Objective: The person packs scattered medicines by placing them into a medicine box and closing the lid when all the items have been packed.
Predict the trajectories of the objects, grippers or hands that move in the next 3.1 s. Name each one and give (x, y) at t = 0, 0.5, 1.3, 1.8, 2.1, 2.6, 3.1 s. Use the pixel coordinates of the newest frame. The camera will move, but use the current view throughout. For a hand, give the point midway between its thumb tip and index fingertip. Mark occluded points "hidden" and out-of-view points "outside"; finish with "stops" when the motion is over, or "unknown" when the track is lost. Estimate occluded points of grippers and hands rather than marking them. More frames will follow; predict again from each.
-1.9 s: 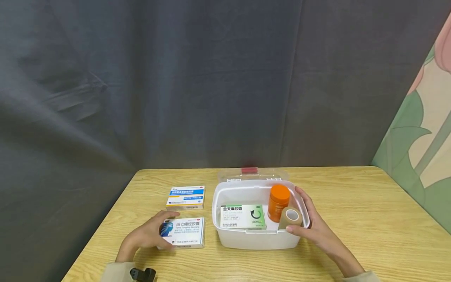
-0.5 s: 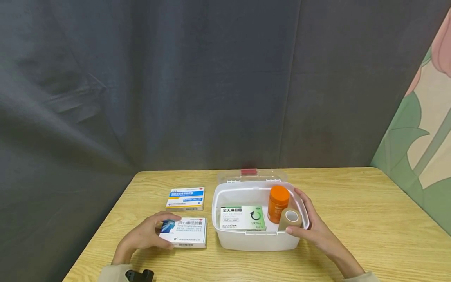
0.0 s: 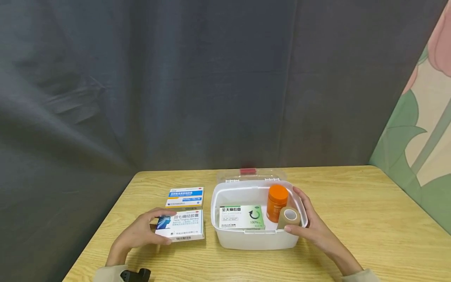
white medicine carton with a blue head picture: (180, 226) (181, 222) (179, 206) (184, 196) (188, 194) (199, 191) (209, 189)
left hand: (179, 227) (178, 224) (176, 208) (180, 200) (184, 197) (194, 195) (204, 193)

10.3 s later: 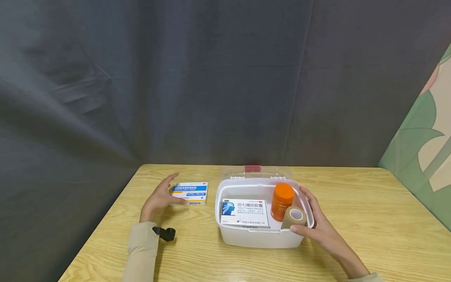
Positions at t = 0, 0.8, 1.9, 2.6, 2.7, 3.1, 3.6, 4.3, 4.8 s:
white medicine carton with blue and yellow stripes: (189, 193) (189, 194) (186, 189) (186, 180) (186, 178) (188, 174) (193, 174) (209, 177) (236, 194)
left hand: (187, 187) (190, 193) (187, 192) (186, 183) (186, 181) (187, 178) (191, 178) (206, 183) (231, 194)

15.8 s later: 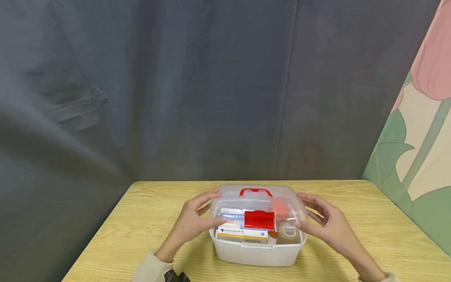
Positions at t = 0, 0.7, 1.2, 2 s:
left hand: (229, 208) (232, 214) (232, 214) (238, 209)
right hand: (303, 209) (301, 214) (301, 215) (292, 218)

